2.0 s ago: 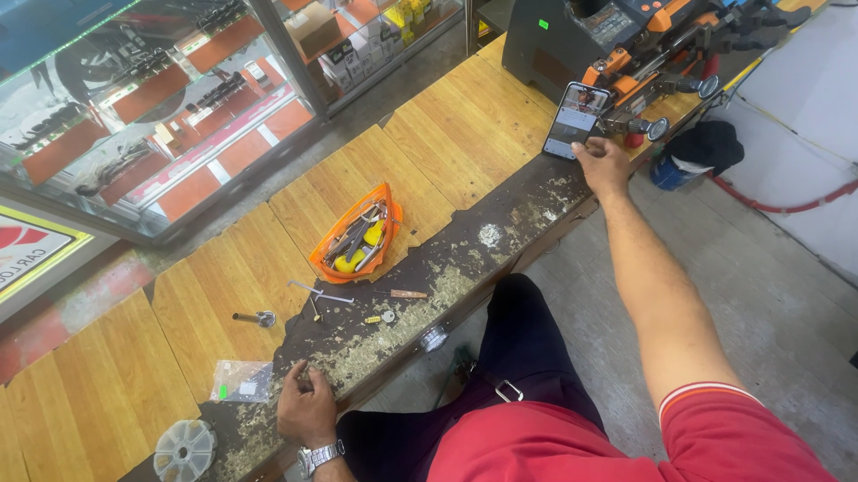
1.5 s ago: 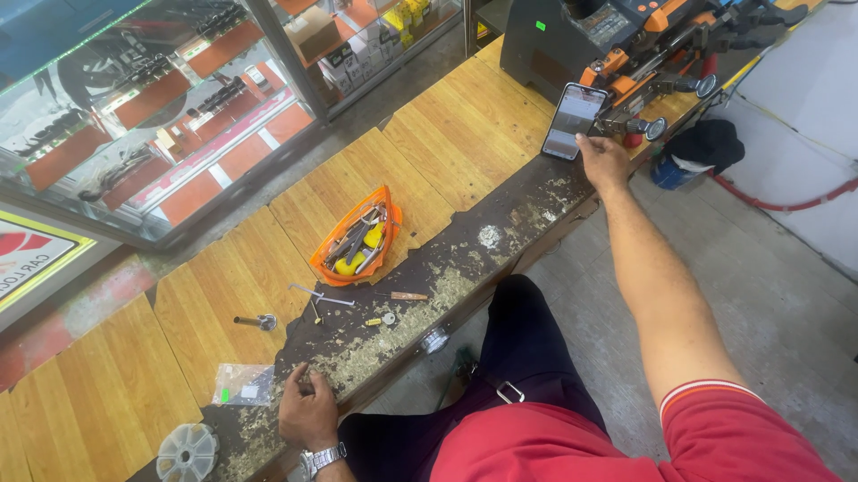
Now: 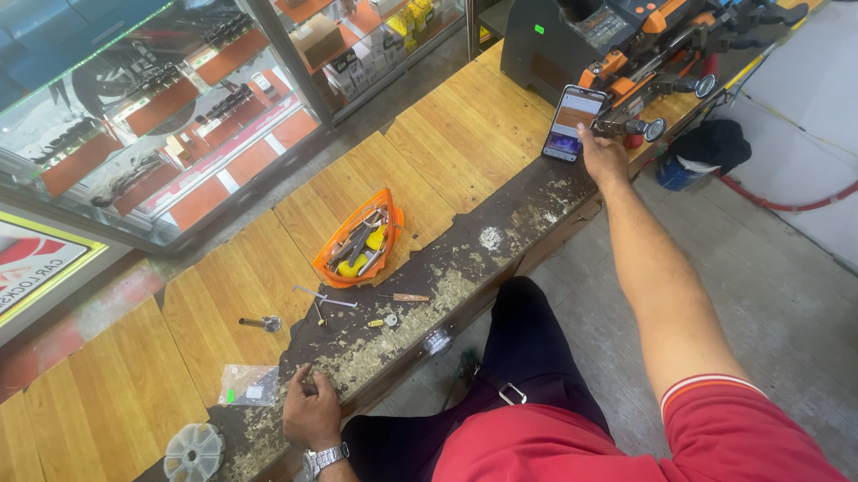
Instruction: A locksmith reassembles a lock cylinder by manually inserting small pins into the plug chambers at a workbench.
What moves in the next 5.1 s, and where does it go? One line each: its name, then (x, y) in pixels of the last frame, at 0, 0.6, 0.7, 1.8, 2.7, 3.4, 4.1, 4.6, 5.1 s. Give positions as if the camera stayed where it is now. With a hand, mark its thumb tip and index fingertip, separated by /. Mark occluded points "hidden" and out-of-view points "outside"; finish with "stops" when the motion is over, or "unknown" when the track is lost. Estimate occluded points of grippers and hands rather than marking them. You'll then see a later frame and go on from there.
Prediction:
right hand: (579, 123)/(582, 160) (572, 142)/(580, 147) (571, 142)/(582, 147) (573, 135)/(580, 145) (567, 149)/(583, 147) (473, 269)/(472, 241) (435, 238)/(444, 221) (431, 242)/(434, 227) (433, 244)/(434, 230)

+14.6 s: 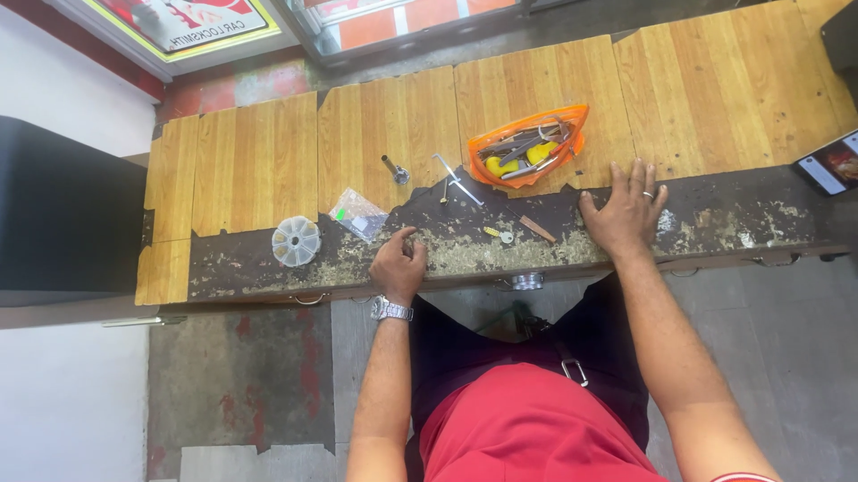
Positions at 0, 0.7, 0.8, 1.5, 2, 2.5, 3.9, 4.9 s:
small brass lock plug: (492, 232) (492, 232) (492, 232) (492, 232) (492, 232) (492, 232) (494, 226) (462, 284)
silver key: (507, 237) (507, 237) (507, 237) (507, 237) (507, 237) (507, 237) (511, 230) (511, 280)
left hand: (415, 244)/(415, 231) (414, 243)/(415, 229) (414, 243)/(414, 229) (412, 248)/(413, 229) (389, 254)/(383, 223) (386, 253)/(376, 222) (390, 253)/(374, 223) (466, 289)/(468, 274)
right hand: (583, 198)/(614, 166) (583, 198)/(613, 166) (584, 198)/(612, 167) (584, 198)/(611, 167) (586, 197)/(612, 166) (588, 196)/(613, 166) (508, 235)/(515, 234) (521, 281)/(522, 279)

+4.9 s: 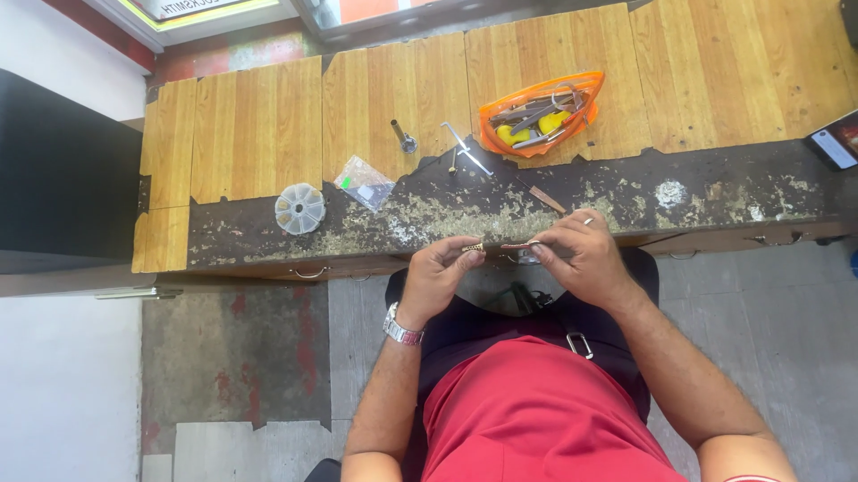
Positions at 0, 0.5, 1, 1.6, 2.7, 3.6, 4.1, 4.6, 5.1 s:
small brass lock plug: (473, 248) (499, 256) (490, 258) (468, 257) (439, 258) (409, 257) (437, 255) (454, 260) (419, 221)
silver key: (523, 245) (521, 254) (513, 257) (512, 258) (493, 230) (482, 216) (467, 244) (472, 255) (483, 210)
left hand: (478, 253)/(480, 238) (507, 260)/(508, 245) (500, 266)/(498, 249) (472, 261)/(470, 248) (443, 263)/(441, 251) (416, 261)/(412, 250) (446, 258)/(443, 247) (463, 264)/(459, 253) (426, 226)/(422, 215)
right hand: (534, 246)/(535, 243) (518, 255)/(521, 253) (512, 261)/(511, 254) (523, 256)/(517, 260) (502, 231)/(498, 227) (486, 219)/(479, 212) (475, 243)/(471, 238) (472, 257)/(470, 250) (488, 215)/(487, 210)

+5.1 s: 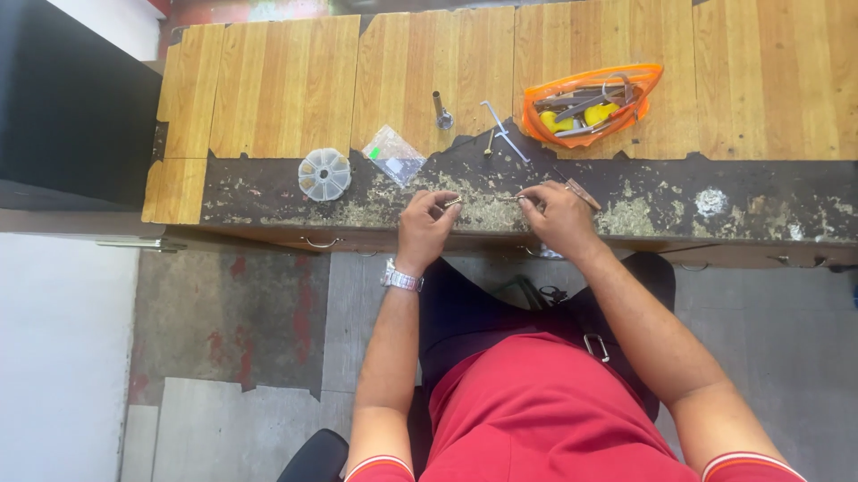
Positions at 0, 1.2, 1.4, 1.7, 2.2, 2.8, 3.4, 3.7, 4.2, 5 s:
small brass lock plug: (452, 202) (495, 231) (497, 235) (498, 246) (501, 250) (504, 251) (524, 193) stops
silver key: (516, 198) (511, 230) (513, 234) (515, 244) (516, 247) (518, 248) (541, 193) (539, 195) stops
left hand: (458, 208)/(455, 197) (501, 238)/(498, 221) (504, 242)/(497, 223) (508, 252)/(501, 239) (506, 258)/(493, 236) (507, 261)/(498, 238) (462, 197)/(470, 187) (469, 199)/(475, 195) (474, 198)/(473, 195) (515, 200)/(512, 192)
right hand: (522, 203)/(521, 198) (510, 229)/(503, 223) (511, 236)/(503, 226) (514, 242)/(506, 233) (509, 249)/(499, 238) (513, 249)/(506, 243) (536, 201)/(528, 195) (536, 202)/(527, 196) (536, 201)/(528, 194) (529, 206)/(525, 197)

